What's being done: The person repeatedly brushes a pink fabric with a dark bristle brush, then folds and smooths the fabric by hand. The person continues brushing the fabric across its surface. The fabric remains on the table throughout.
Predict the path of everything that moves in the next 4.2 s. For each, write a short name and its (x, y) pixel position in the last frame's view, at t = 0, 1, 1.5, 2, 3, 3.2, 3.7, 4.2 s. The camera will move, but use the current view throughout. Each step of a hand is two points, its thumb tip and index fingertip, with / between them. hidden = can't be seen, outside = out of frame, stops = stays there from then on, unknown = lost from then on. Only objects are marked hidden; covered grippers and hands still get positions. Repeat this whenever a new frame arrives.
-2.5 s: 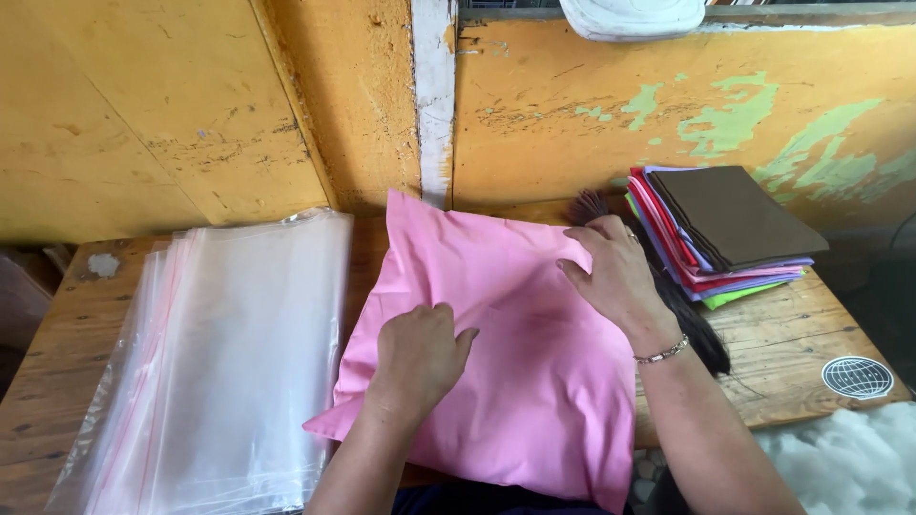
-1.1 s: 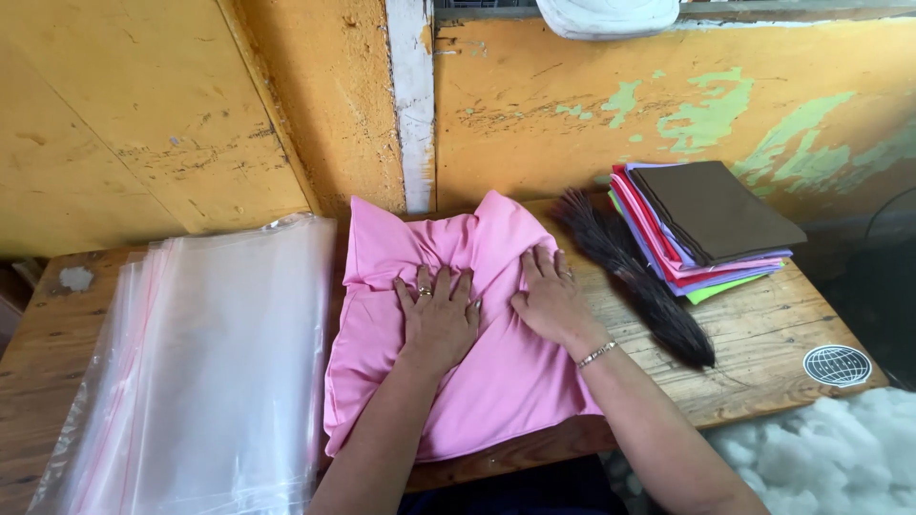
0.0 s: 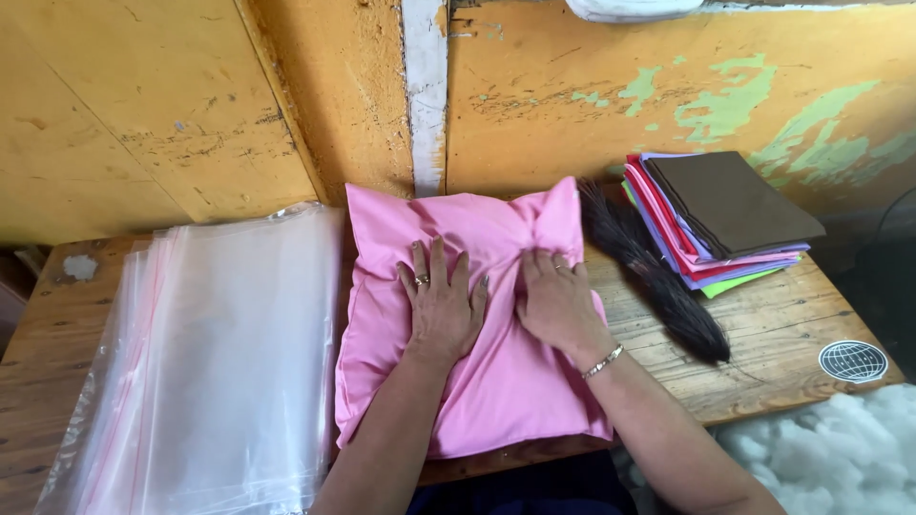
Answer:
left hand: (486, 279)/(465, 254) (504, 288)/(490, 253) (505, 300)/(498, 261) (483, 279)/(456, 241) (481, 276)/(441, 242) (489, 312)/(473, 259) (496, 296)/(466, 238) (483, 294)/(480, 288)
right hand: (518, 303)/(525, 252) (490, 316)/(482, 285) (517, 306)/(517, 286) (530, 282)/(551, 266) (546, 267)/(584, 230) (525, 308)/(518, 274) (554, 245)/(584, 218) (544, 259)/(556, 251)

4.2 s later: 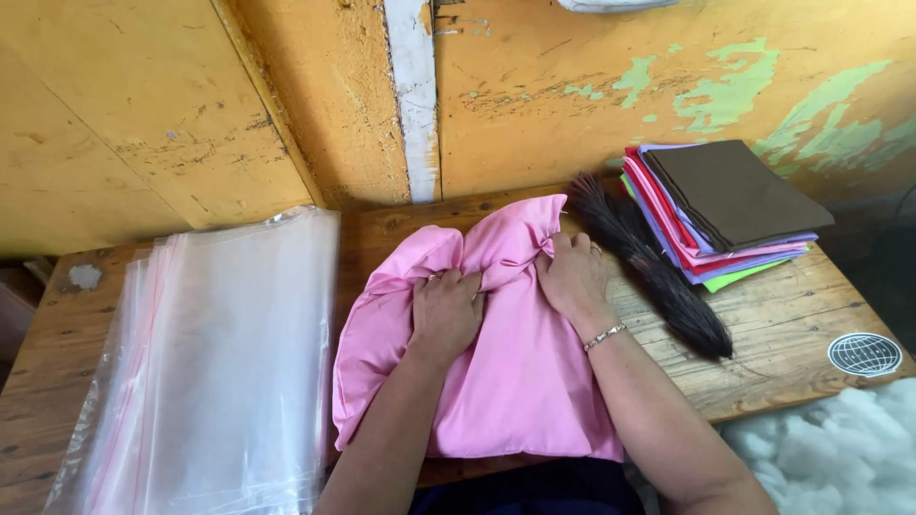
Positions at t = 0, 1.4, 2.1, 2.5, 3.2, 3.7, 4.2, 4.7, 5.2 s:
left hand: (481, 293)/(478, 287) (476, 269)/(463, 234) (470, 289)/(451, 269) (486, 293)/(470, 272) (477, 289)/(479, 262) (491, 290)/(474, 257) (481, 293)/(467, 261) (484, 293)/(468, 261) (493, 288)/(468, 250)
right hand: (542, 256)/(554, 248) (530, 273)/(550, 234) (538, 272)/(562, 242) (484, 297)/(473, 274) (525, 249)/(529, 234) (522, 252)/(542, 236) (516, 269)/(523, 245) (506, 263)/(524, 245) (507, 261)/(533, 233)

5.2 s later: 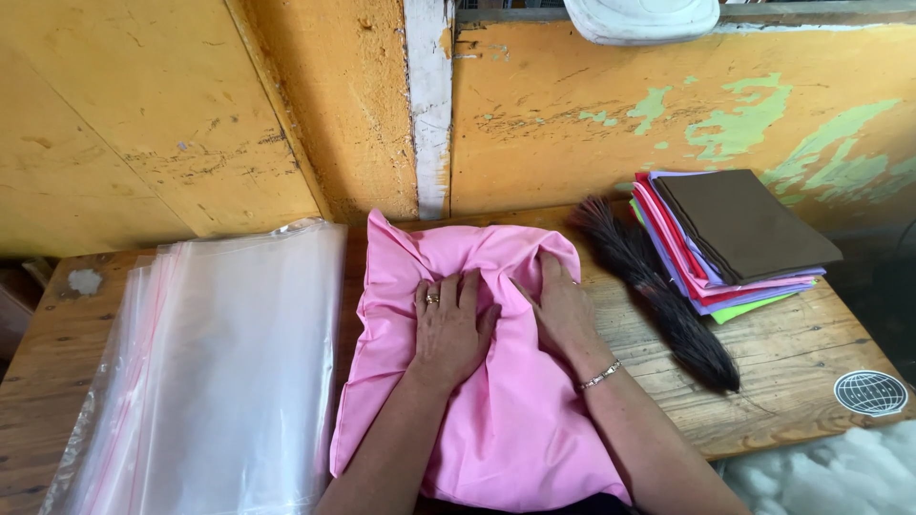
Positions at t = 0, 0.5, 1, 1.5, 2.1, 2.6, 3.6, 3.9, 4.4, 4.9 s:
pink fabric cushion: (475, 363) (475, 361) (470, 364) (465, 364) (469, 351) (503, 349) (502, 345) (504, 344) (511, 346) (521, 346)
left hand: (498, 311)/(474, 271) (502, 324)/(489, 288) (496, 329)/(483, 306) (470, 323)/(464, 297) (434, 344)/(423, 321) (487, 340)/(470, 322) (477, 303)/(443, 264) (479, 303)/(445, 265) (497, 314)/(480, 270) (470, 310)/(447, 278)
right hand: (513, 285)/(540, 256) (539, 289)/(527, 266) (515, 297)/(504, 274) (493, 308)/(483, 292) (542, 351)/(541, 328) (529, 247)/(540, 208) (516, 290)/(531, 259) (517, 291)/(532, 261) (517, 291)/(536, 257) (544, 270)/(575, 237)

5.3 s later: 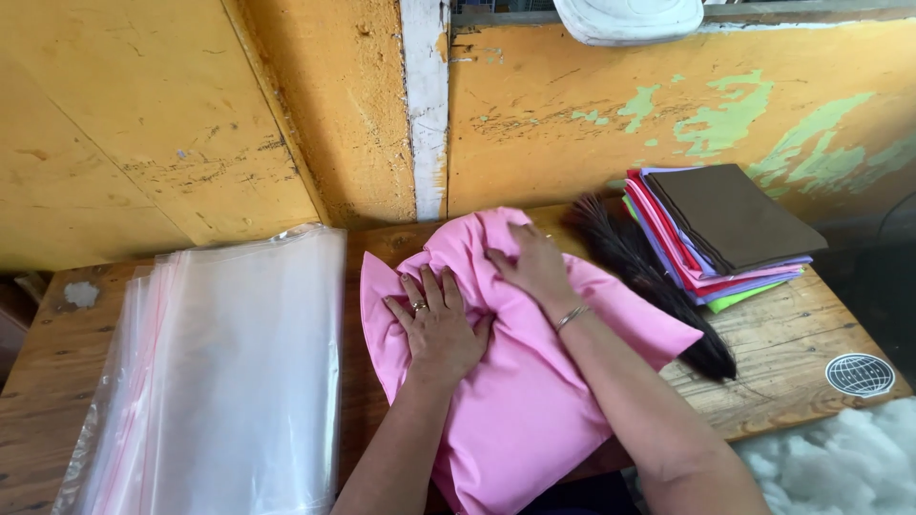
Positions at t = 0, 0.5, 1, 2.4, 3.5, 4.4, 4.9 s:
pink fabric cushion: (512, 351) (521, 343) (511, 362) (524, 344) (490, 358) (494, 372) (491, 377)
left hand: (490, 321)/(445, 272) (492, 321)/(470, 281) (495, 329)/(469, 281) (455, 299)/(436, 297) (471, 305)/(428, 267) (474, 317)/(463, 286) (474, 313)/(457, 295)
right hand: (487, 251)/(505, 226) (508, 256)/(536, 202) (480, 269)/(492, 268) (547, 236)/(570, 219) (504, 256)/(519, 239) (499, 282)/(501, 275) (468, 315)/(467, 303)

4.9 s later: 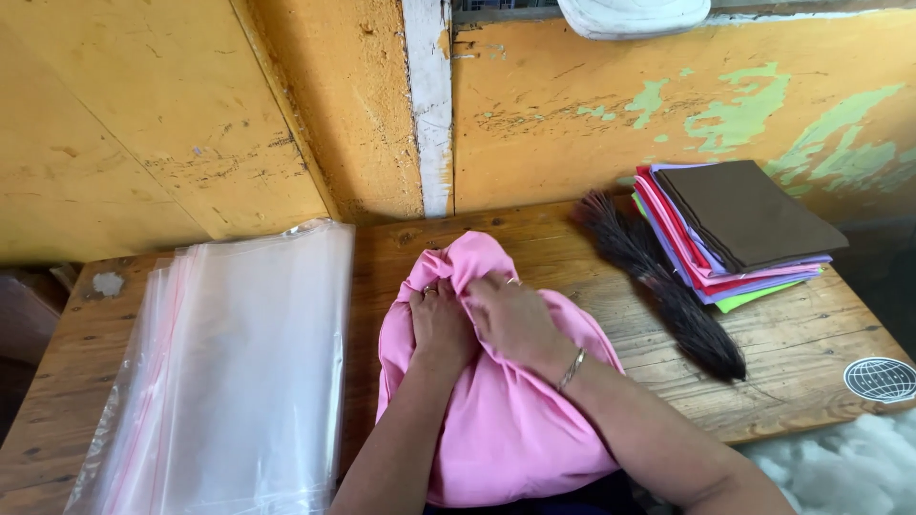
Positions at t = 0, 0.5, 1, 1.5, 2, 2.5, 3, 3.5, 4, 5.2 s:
pink fabric cushion: (495, 372) (495, 373) (497, 352) (518, 340) (525, 337) (504, 354) (509, 353) (517, 345) (515, 339) (486, 324)
left hand: (480, 309)/(464, 291) (476, 311)/(462, 297) (466, 317)/(407, 261) (474, 343)/(459, 311) (471, 304)/(459, 277) (481, 319)/(475, 284) (492, 320)/(473, 276) (498, 323)/(464, 265) (454, 309)/(443, 297) (526, 423)/(489, 337)
right hand: (472, 310)/(472, 298) (477, 318)/(472, 303) (564, 365)/(566, 301) (555, 235)/(560, 197) (512, 276)/(526, 243) (472, 320)/(477, 311) (471, 303)/(474, 298) (518, 272)/(527, 260) (549, 258)/(571, 239) (555, 358)/(566, 314)

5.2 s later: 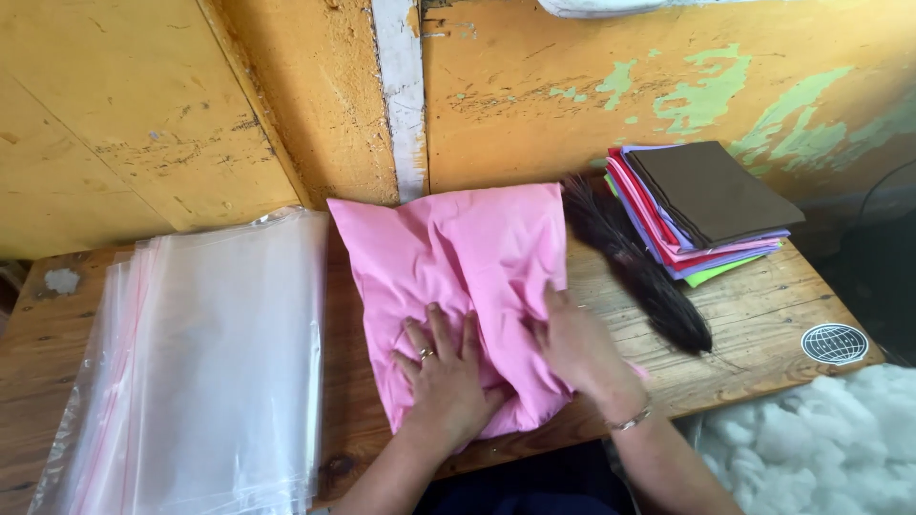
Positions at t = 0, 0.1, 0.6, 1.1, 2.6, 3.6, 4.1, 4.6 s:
pink fabric cushion: (465, 303) (466, 306) (461, 289) (455, 302) (502, 232) (506, 316) (503, 338) (510, 336)
dark bristle brush: (637, 266) (637, 266) (637, 266) (637, 266) hidden (643, 271) (502, 296) (480, 313)
left hand: (507, 398)/(468, 316) (481, 388)/(467, 325) (480, 366)/(438, 302) (445, 327)/(390, 269) (394, 206)/(383, 197) (480, 332)/(454, 276) (461, 303)/(434, 270) (472, 335)/(425, 324)
right hand: (534, 334)/(544, 291) (515, 347)/(506, 308) (522, 377)/(508, 311) (528, 337)/(541, 254) (591, 158)/(604, 152) (646, 285)/(652, 271) (539, 326)/(519, 291) (513, 341)/(493, 305)

